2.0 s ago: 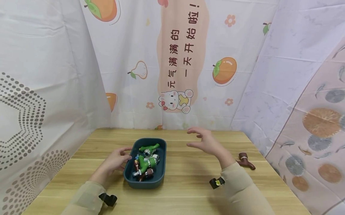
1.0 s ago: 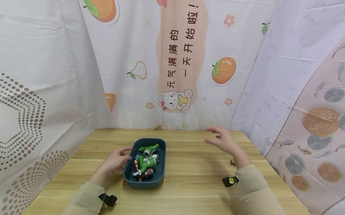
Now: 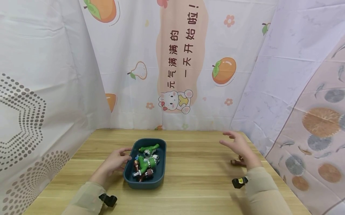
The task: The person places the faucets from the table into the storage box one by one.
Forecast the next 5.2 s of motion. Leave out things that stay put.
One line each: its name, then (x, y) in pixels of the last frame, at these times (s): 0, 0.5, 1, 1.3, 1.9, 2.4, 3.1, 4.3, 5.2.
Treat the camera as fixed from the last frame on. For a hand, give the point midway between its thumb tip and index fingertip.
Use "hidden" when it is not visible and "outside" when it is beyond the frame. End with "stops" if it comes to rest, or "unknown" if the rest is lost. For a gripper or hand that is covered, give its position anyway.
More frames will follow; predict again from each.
brown faucet with brass tip: (241, 162) (241, 162) (241, 162) (241, 162) (241, 162) (243, 162) (242, 162) (239, 157) (238, 147)
right hand: (221, 137) (228, 140) (234, 146) (237, 149) (239, 152) (241, 155) (242, 156) (238, 150) (234, 139)

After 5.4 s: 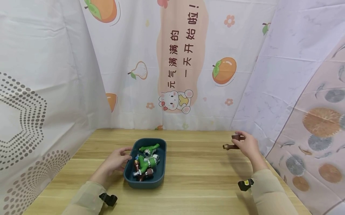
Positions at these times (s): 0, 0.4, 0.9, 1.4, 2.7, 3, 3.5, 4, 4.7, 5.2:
brown faucet with brass tip: (236, 145) (236, 144) (234, 144) (228, 144) (205, 145) (200, 146) (193, 146) (186, 148) (177, 150) (169, 153)
right hand: (234, 136) (234, 136) (232, 136) (226, 136) (201, 138) (195, 138) (188, 139) (181, 140) (172, 143) (162, 147)

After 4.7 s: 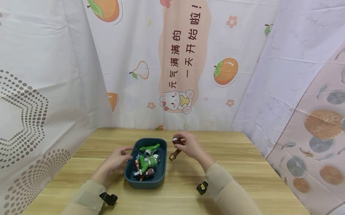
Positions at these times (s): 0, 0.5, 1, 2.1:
brown faucet with brass tip: (178, 150) (170, 153) (161, 158) (158, 161)
right hand: (173, 143) (163, 147) (153, 151) (152, 155)

